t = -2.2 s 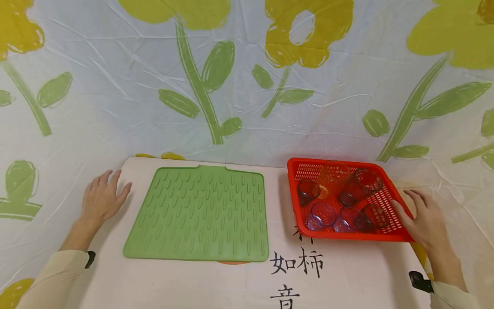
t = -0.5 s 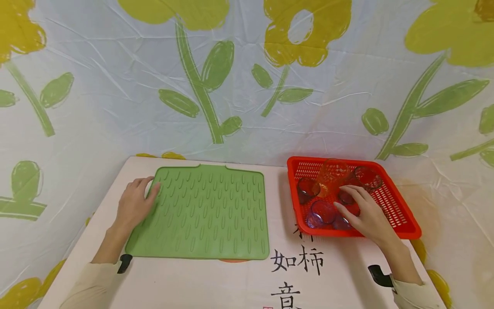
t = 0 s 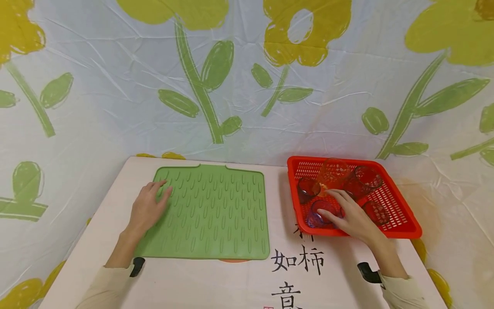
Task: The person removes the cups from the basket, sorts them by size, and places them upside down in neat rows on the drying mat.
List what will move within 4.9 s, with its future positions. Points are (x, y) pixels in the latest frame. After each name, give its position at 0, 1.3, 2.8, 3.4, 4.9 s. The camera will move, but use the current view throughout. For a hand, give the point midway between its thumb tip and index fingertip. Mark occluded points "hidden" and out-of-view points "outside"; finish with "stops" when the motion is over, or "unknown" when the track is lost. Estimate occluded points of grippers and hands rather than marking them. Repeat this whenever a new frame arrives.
small clear blue glass cup: (321, 212) (321, 211) (286, 187) (267, 188) (250, 190)
left hand: (168, 186) (194, 189) (242, 187) (258, 193) (243, 191)
right hand: (325, 204) (321, 210) (283, 185) (264, 185) (253, 192)

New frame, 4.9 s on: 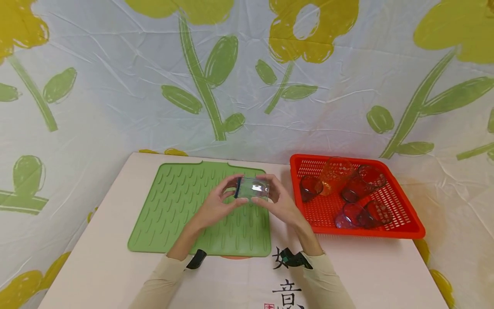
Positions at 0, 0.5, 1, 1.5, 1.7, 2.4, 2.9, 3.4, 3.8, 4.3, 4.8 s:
small clear blue glass cup: (252, 188) (247, 189) (247, 192) (247, 190) (244, 187) (234, 174) (223, 166) (214, 167) (204, 167) (196, 169) (193, 169)
left hand: (246, 188) (248, 188) (254, 191) (238, 185) (229, 183) (199, 183) (174, 184) (160, 188) (155, 189) (157, 193) (157, 193)
right hand: (256, 190) (248, 195) (244, 195) (240, 191) (239, 187) (229, 174) (219, 166) (209, 166) (200, 166) (193, 167) (189, 166)

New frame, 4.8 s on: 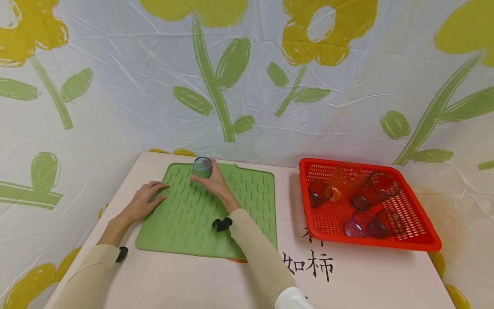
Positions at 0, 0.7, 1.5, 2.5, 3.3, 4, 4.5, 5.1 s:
small clear blue glass cup: (201, 170) (191, 172) stops
right hand: (198, 167) (188, 170) (192, 173) (204, 185) (225, 182) (262, 182) (291, 183) (316, 186)

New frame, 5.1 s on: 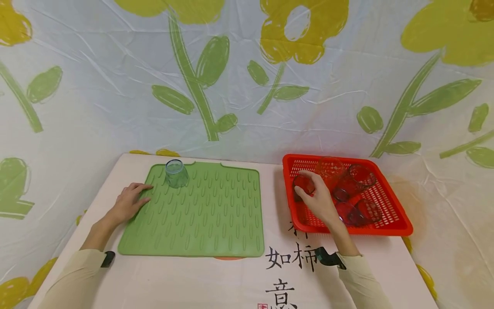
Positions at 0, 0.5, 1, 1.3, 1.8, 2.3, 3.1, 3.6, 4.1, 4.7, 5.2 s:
small smoky gray glass cup: (303, 187) (303, 187) (302, 186) (302, 190) (305, 197) (305, 197) (308, 193) (312, 186) (305, 180) (280, 178) (259, 182)
left hand: (150, 193) (150, 193) (150, 193) (150, 193) (150, 193) (149, 193) (148, 192) (148, 190) (162, 186) (183, 184) (204, 188)
right hand: (299, 181) (302, 182) (300, 185) (302, 189) (304, 197) (304, 199) (304, 194) (309, 185) (302, 178) (277, 177) (256, 182)

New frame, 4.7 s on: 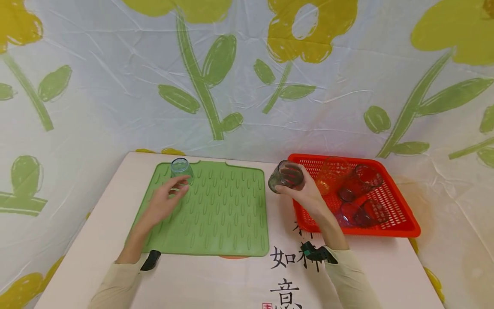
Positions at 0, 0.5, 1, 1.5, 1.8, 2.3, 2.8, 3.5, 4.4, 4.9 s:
small smoky gray glass cup: (286, 178) (265, 182) (249, 187) (240, 190) (239, 190) (240, 191) (240, 191) (236, 193) (236, 194) (234, 181)
left hand: (189, 183) (210, 187) (231, 193) (235, 196) (234, 197) (235, 196) (231, 191) (240, 190) (238, 189) (209, 186)
right hand: (282, 176) (262, 182) (245, 187) (237, 189) (237, 189) (240, 187) (240, 193) (234, 198) (229, 194) (229, 180)

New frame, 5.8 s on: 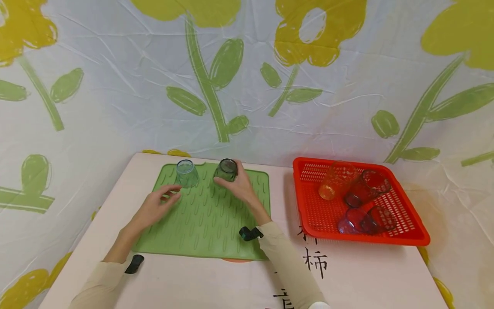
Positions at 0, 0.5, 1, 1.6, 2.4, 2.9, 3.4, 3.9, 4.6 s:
small smoky gray glass cup: (225, 173) (217, 171) (209, 174) stops
left hand: (180, 192) (166, 192) (159, 192) stops
right hand: (222, 170) (214, 169) (207, 171) (206, 170) (208, 171) (209, 171) (215, 175) (221, 176) (240, 177)

